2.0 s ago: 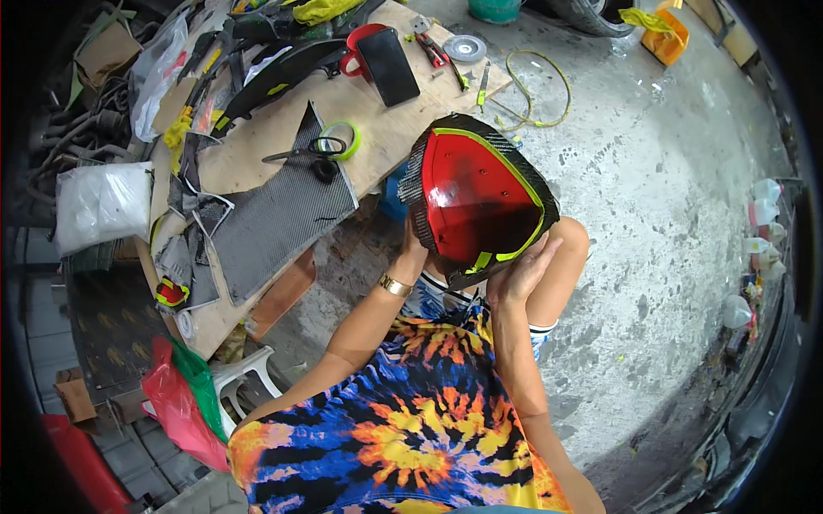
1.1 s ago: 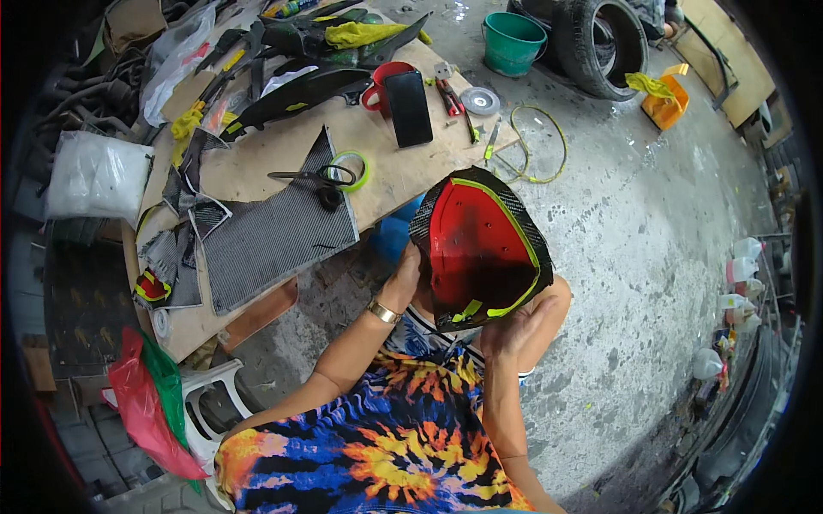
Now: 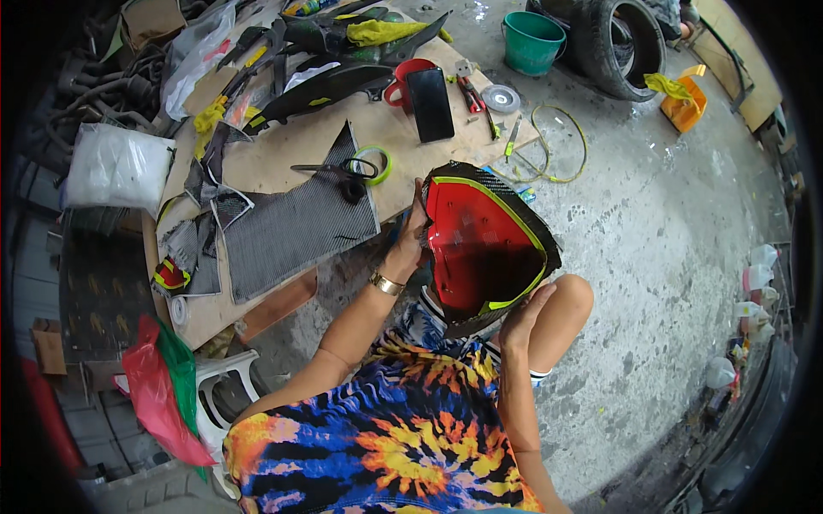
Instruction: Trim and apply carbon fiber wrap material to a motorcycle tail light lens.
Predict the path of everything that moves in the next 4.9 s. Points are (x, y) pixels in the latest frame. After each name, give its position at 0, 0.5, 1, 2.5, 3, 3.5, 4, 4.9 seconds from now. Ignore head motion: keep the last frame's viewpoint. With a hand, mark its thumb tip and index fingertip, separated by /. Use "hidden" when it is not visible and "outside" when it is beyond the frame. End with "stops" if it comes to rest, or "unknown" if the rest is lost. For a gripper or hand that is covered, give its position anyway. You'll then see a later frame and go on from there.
red tail light lens with carbon fiber wrap: (486, 247) (513, 247) (444, 245) (296, 220) stops
roll of neon green tape: (370, 164) (370, 164) (370, 164) (370, 164) (380, 160) (389, 170) (360, 266) (368, 276)
left hand: (414, 195)/(439, 179) (444, 202)/(487, 192) (364, 236)/(403, 219) (240, 276)/(258, 257) (184, 234)/(195, 218) (304, 301)/(304, 290) (348, 268)/(343, 258) (326, 301)/(316, 299)
right hand: (552, 286)/(527, 259) (590, 250)/(565, 239) (542, 235)/(493, 225) (364, 149)/(360, 145) (406, 169)/(392, 150) (417, 198)/(413, 185) (406, 290)/(391, 281) (372, 250)/(370, 253)

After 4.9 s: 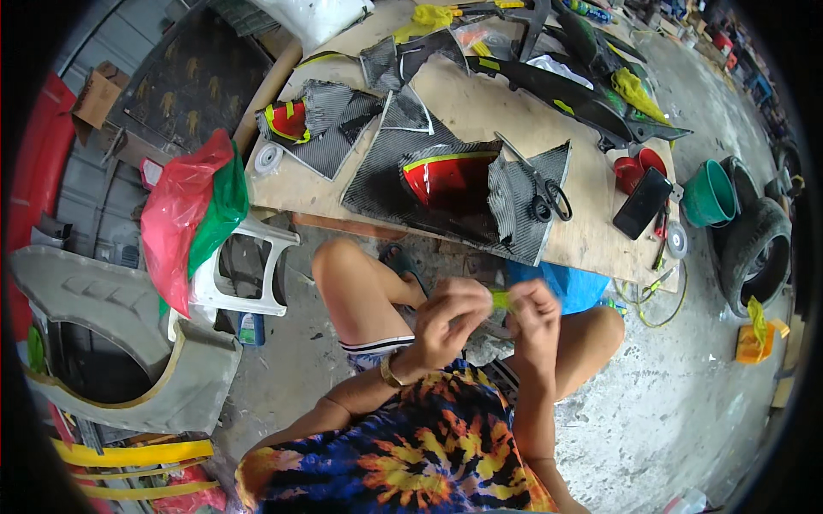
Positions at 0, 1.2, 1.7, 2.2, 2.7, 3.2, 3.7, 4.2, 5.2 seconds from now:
red tail light lens with carbon fiber wrap: (458, 188) (458, 188) (464, 186) (465, 189) (489, 184) (501, 180) (503, 176) (503, 176) (493, 194)
roll of neon green tape: (514, 308) (590, 220) stops
short strip of neon green tape: (500, 299) (398, 173) (551, 203) (544, 204) (557, 230) (570, 237) (528, 152) (512, 137) (488, 165)
left hand: (477, 311)/(474, 305) (395, 197)/(344, 158) (391, 136)/(414, 149) (422, 183)/(413, 173) (445, 161)/(437, 149) (484, 149)/(489, 129) (497, 135)/(498, 121) (505, 133)/(501, 129) (482, 165)/(483, 160)
right hand: (529, 286)/(525, 286) (421, 174)/(420, 176) (541, 237)/(551, 216) (541, 237)/(546, 216) (546, 272)/(556, 243) (581, 256)/(574, 245) (546, 168)/(536, 161) (527, 150)/(516, 143) (498, 174)/(539, 138)

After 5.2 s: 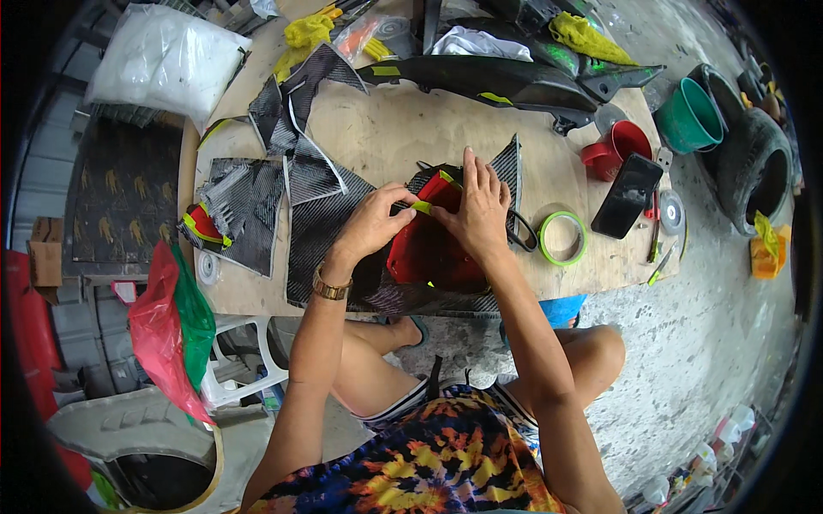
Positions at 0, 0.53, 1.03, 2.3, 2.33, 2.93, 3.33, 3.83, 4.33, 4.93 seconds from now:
left hand: (414, 213)/(414, 202) (413, 210)/(410, 204) (418, 214)/(415, 204) (421, 222)/(421, 206) (422, 222)/(422, 206) (421, 232)/(419, 209) (426, 242)/(419, 209) (386, 178)/(396, 176) (409, 204)/(408, 211) (419, 227)/(410, 207)
right hand: (438, 210)/(474, 150) (436, 211)/(478, 146) (433, 210)/(483, 149) (449, 243)/(440, 217) (448, 245)/(437, 221) (443, 236)/(436, 215) (445, 241)/(434, 214) (448, 232)/(438, 217) (441, 230)/(436, 219) (439, 234)/(429, 216)

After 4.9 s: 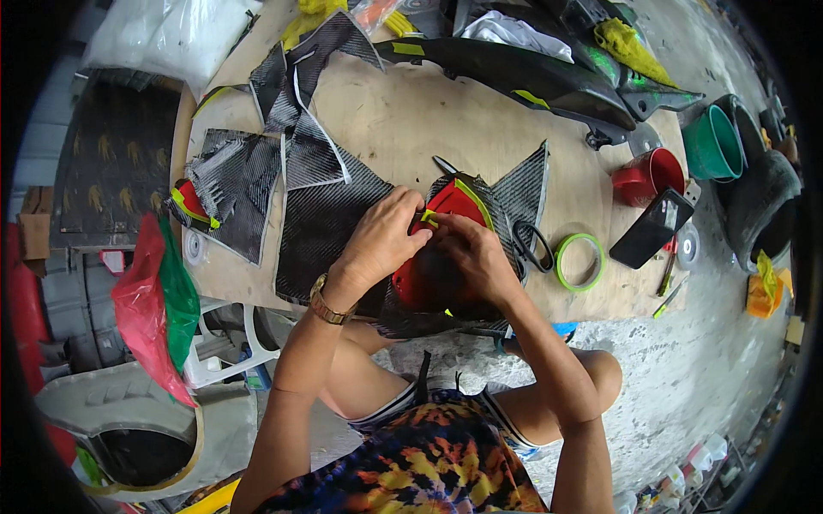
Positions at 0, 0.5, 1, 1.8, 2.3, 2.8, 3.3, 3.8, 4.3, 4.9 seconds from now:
roll of neon green tape: (579, 262) (579, 262) (579, 262) (579, 262) (579, 262) (579, 262) (579, 262) (577, 259) (556, 241) (434, 179)
left hand: (426, 231)/(419, 206) (415, 220)/(415, 206) (416, 219)/(419, 204) (422, 217)/(424, 205) (434, 223)/(424, 207) (435, 212)/(424, 205) (434, 211)/(424, 201) (394, 158)/(401, 158) (425, 210)/(412, 211) (395, 183)/(389, 163)
right hand: (447, 240)/(438, 218) (432, 236)/(444, 225) (431, 223)/(442, 217) (440, 225)/(444, 221) (446, 231)/(445, 218) (451, 232)/(453, 219) (452, 232)/(456, 220) (567, 290)/(574, 264) (551, 287)/(559, 274) (443, 235)/(442, 214)

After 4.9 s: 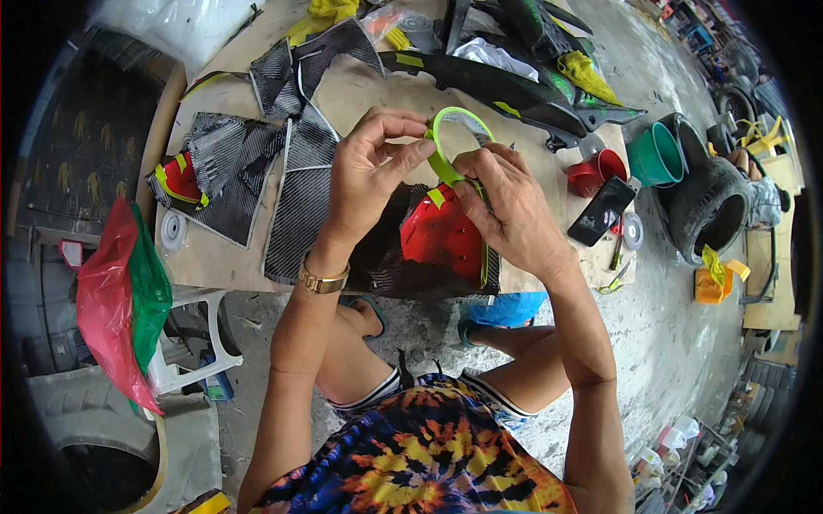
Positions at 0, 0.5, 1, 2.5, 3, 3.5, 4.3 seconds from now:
roll of neon green tape: (460, 146) (494, 178) hidden (545, 253) stops
short strip of neon green tape: hidden (456, 156) (463, 169) (454, 183) stops
left hand: (431, 147)/(425, 134) (432, 152)/(432, 147) (446, 164)/(440, 157) (446, 179)/(442, 173) stops
right hand: (465, 188)/(466, 171) (483, 176)/(485, 168) (486, 186)/(485, 175) (465, 190)/(467, 194) (462, 186)/(466, 192) (459, 184)/(466, 191) (462, 185)/(477, 189)

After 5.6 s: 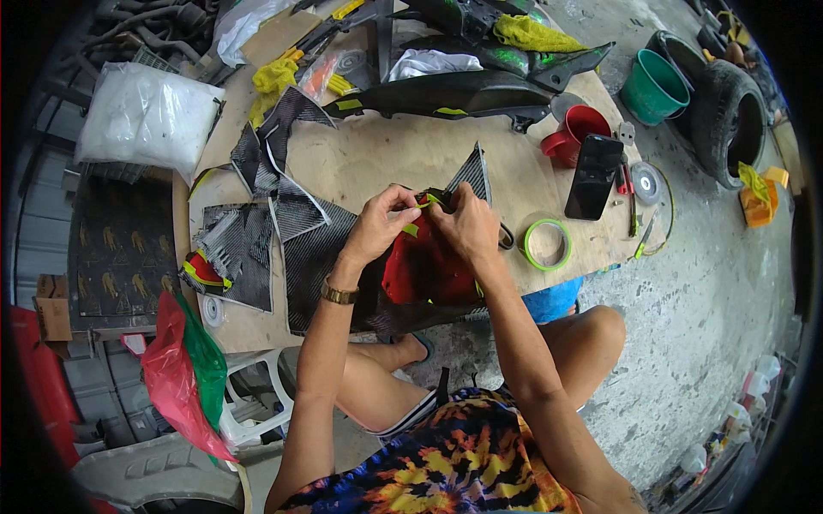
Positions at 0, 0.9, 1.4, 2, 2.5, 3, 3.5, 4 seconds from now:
left hand: (418, 210)/(413, 208) (420, 217)/(418, 210) (417, 224)/(418, 207) (423, 218)/(408, 194) (420, 211)/(412, 205) (422, 218)/(410, 214) (418, 227)/(400, 208) (426, 223)/(406, 203)
right hand: (434, 207)/(458, 200) (438, 215)/(446, 203) (439, 212)/(436, 197) (441, 208)/(434, 201) (437, 209)/(426, 182) (440, 208)/(423, 160) stops

